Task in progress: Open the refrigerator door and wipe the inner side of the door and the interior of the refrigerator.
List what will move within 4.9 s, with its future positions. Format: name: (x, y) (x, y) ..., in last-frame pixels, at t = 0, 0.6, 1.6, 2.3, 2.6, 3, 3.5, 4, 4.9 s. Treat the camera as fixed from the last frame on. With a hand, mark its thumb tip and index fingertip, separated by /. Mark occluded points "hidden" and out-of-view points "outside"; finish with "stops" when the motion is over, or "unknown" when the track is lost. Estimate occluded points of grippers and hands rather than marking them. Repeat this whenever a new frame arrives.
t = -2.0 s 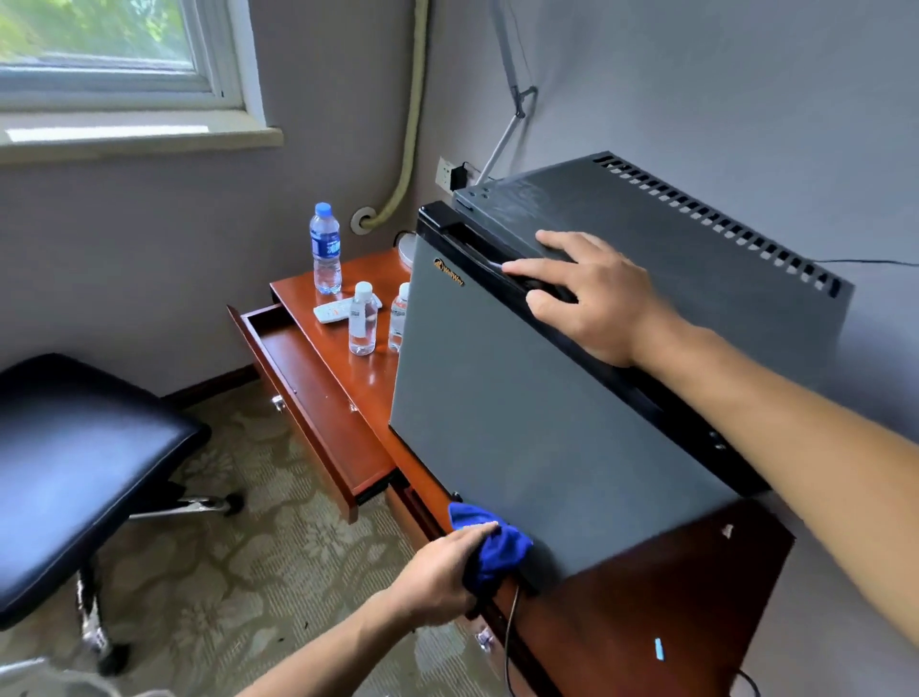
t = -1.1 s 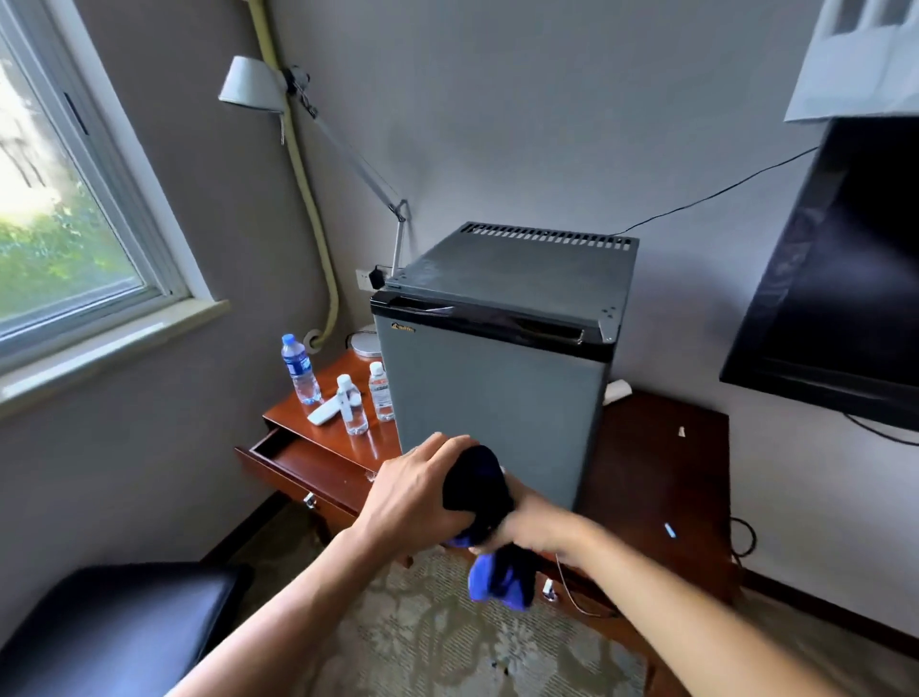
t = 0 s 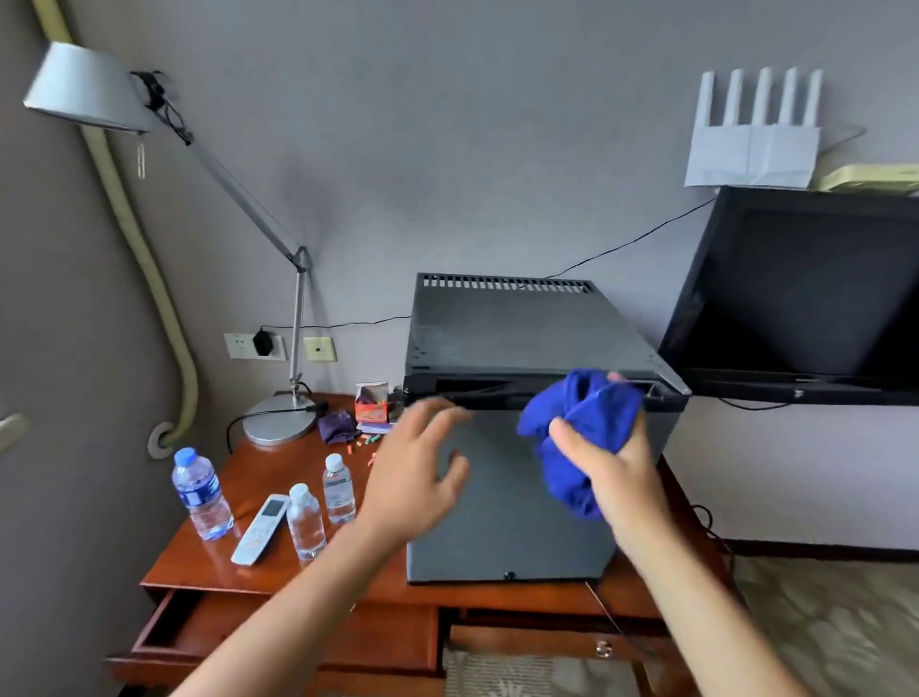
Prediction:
blue rag: (580, 428) (373, 370) (678, 517) outside outside outside outside (776, 499) (727, 487)
gray mini refrigerator door: (520, 481) (522, 476) (543, 577) (771, 650) (766, 612) (767, 579) (777, 578) (794, 581) (789, 569)
left hand: (457, 456)/(465, 417) (416, 419)/(408, 371) (507, 607)/(510, 558) outside outside (894, 535)/(870, 465) (829, 462)/(858, 440) (824, 438)/(851, 447) (808, 436)/(837, 442)
right hand: (544, 430)/(577, 398) (371, 364)/(357, 333) (675, 482)/(675, 456) outside outside outside outside (737, 491)/(781, 459) (693, 479)/(689, 451)

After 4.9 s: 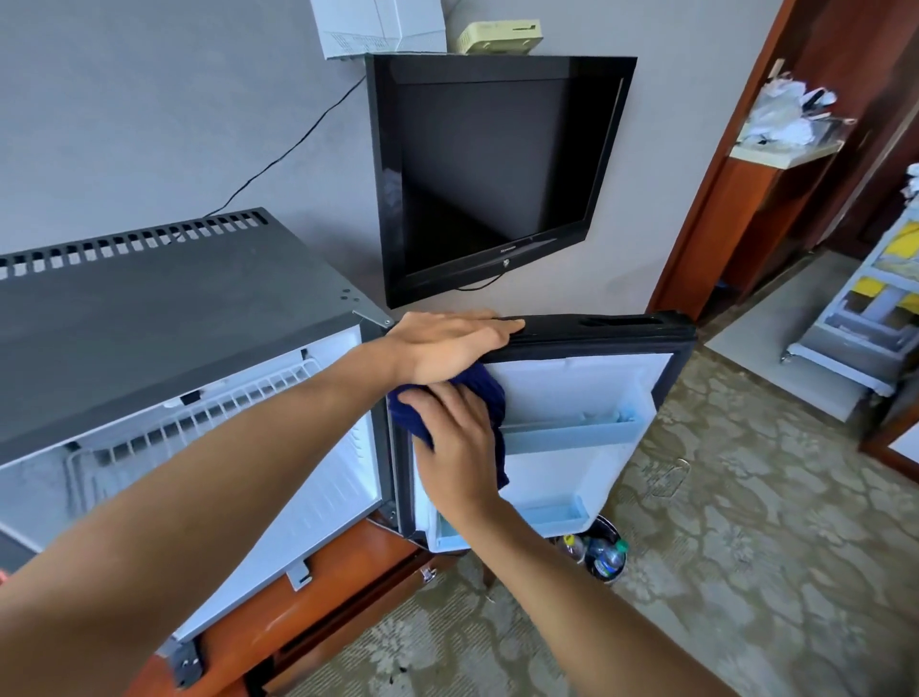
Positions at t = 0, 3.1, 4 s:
blue rag: (457, 410) (577, 575) (547, 556)
left hand: (502, 330)/(526, 322) (579, 382)/(591, 327) (550, 575)/(554, 497)
right hand: (426, 416)/(411, 390) (584, 570)/(591, 561) (542, 550)/(550, 504)

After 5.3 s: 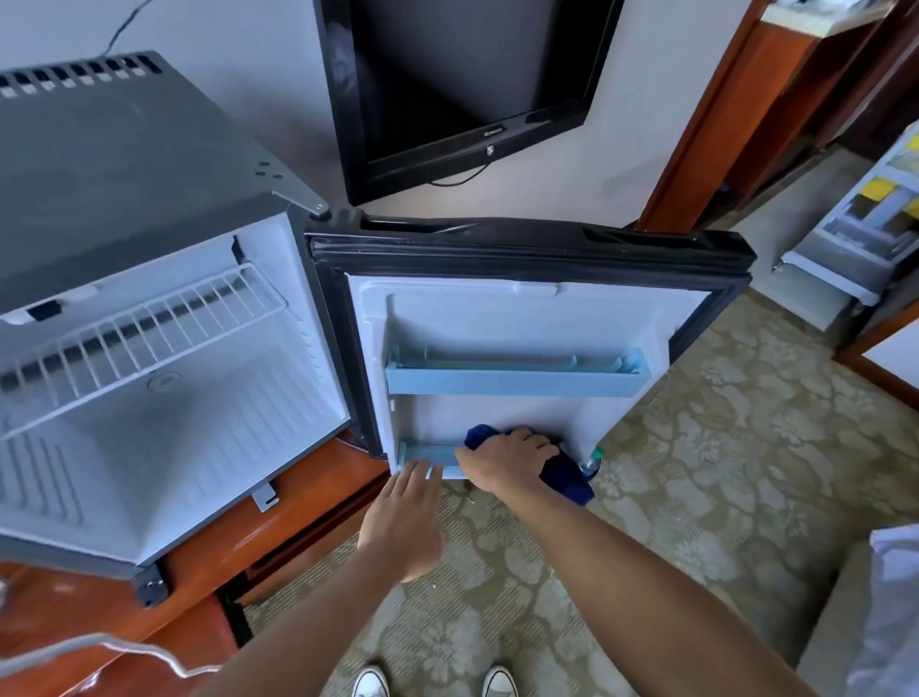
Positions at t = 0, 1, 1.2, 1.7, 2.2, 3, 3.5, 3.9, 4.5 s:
blue rag: (543, 463) (452, 432) (459, 428) (469, 431) (465, 423) (444, 431) (465, 431) (441, 431) (471, 416)
gray mini refrigerator door: (514, 359) (513, 361) (513, 361) (512, 360) (510, 370) (509, 377) (515, 377) (510, 372) (501, 356)
left hand: (429, 520)/(437, 458) (468, 419)/(488, 419) (478, 443)/(462, 427) (448, 457)/(450, 412) (430, 426)/(422, 402) (441, 423)/(423, 413) (498, 449)/(487, 412) (430, 465)/(445, 421) (469, 467)/(497, 435)
right hand: (471, 451)/(516, 450) (477, 437)/(463, 402) (530, 401)/(495, 400) (462, 233)/(494, 231) (462, 241)/(492, 240) (462, 246)/(494, 246) (462, 244)/(495, 250) (462, 243)/(496, 244) (463, 230)/(493, 232)

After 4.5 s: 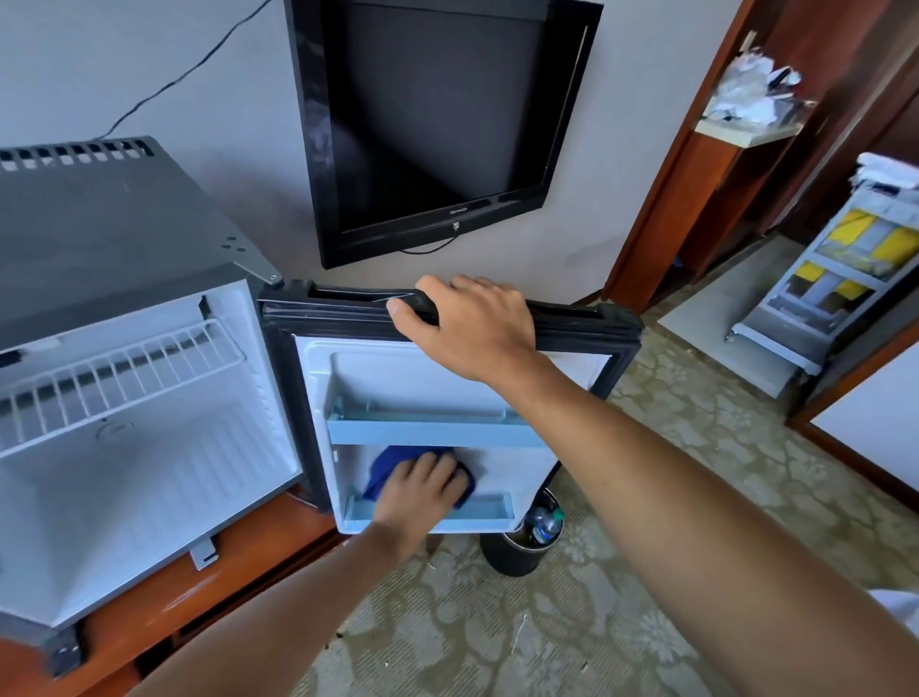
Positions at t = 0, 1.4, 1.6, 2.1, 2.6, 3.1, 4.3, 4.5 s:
blue rag: (416, 471) (415, 448) (396, 373) (481, 407) (468, 407) (511, 412) (316, 499) (276, 417)
left hand: (411, 523)/(440, 491) (388, 467)/(404, 443) (386, 398)/(369, 361) (514, 440)/(505, 401) (518, 445)/(515, 408) (549, 446)/(560, 433) (294, 516)/(293, 481) (254, 432)/(247, 394)
right hand: (397, 302)/(428, 304) (401, 295)/(432, 299) (430, 292)/(461, 308) (439, 315)/(456, 311) (437, 318)/(456, 315) (481, 317)/(521, 335) (521, 302)/(525, 298) (436, 293)/(441, 274)

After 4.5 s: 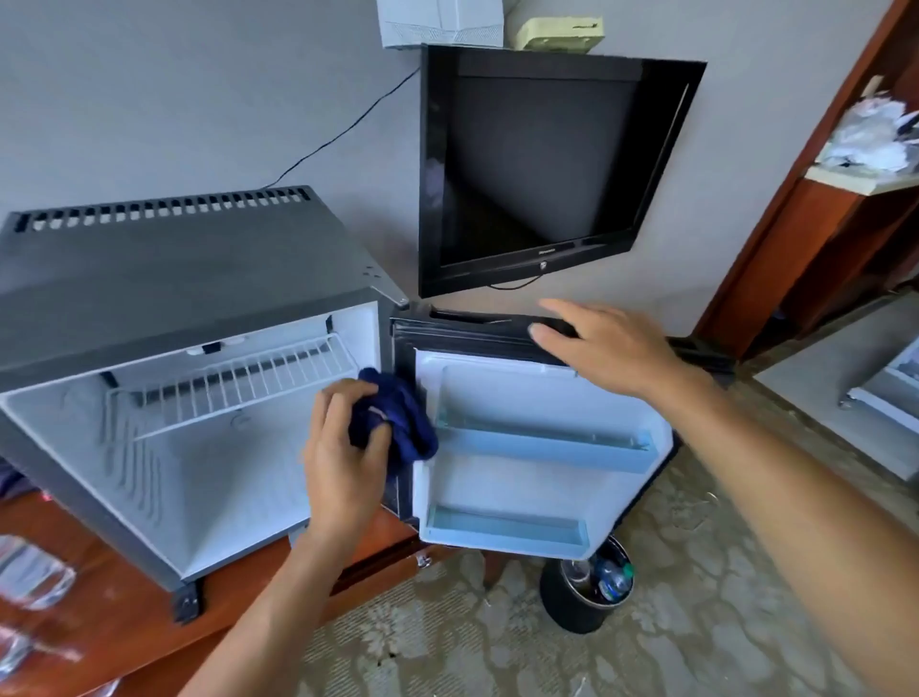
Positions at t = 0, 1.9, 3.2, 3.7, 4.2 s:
blue rag: (393, 418) (405, 520) (512, 584) (478, 568) (449, 554)
gray mini refrigerator door: (538, 438) (611, 448) (567, 459) (514, 451) (505, 433)
left hand: (374, 429)/(375, 395) (404, 507)/(405, 498) (511, 594)/(512, 595) unknown
right hand: (540, 323)/(543, 307) (488, 326)/(514, 324) (480, 329)/(510, 338) (475, 332)/(510, 332) (479, 328)/(509, 323)

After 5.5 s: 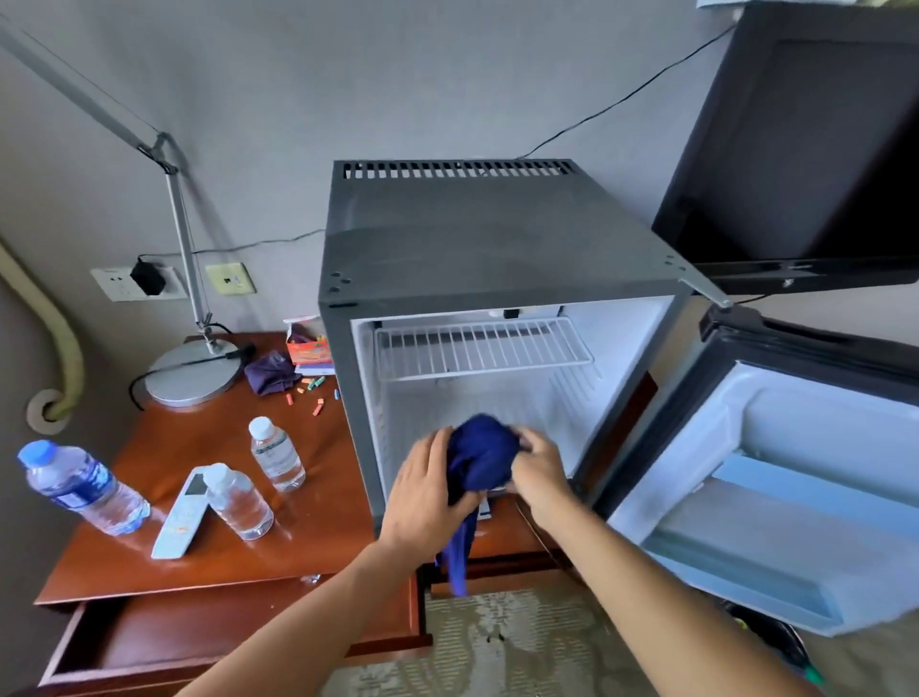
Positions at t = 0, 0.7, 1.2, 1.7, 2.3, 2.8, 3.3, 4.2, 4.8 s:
blue rag: (475, 471) (485, 436) (448, 455) (446, 446) (418, 442) (511, 450) (500, 477) (467, 381) (445, 387)
left hand: (480, 489)/(452, 431) (464, 498)/(445, 462) (465, 510)/(434, 473) (466, 505)/(439, 476) (463, 505)/(431, 476) (470, 508)/(451, 470) (469, 510)/(441, 461) (468, 508)/(454, 470) (469, 510)/(459, 467)
right hand: (517, 464)/(496, 438) (453, 441)/(483, 398) (433, 453)/(436, 421) (419, 447)/(423, 431) (405, 447)/(395, 427) (499, 431)/(506, 429) (481, 459)/(488, 443) (472, 392)/(451, 367) (455, 396)/(442, 375)

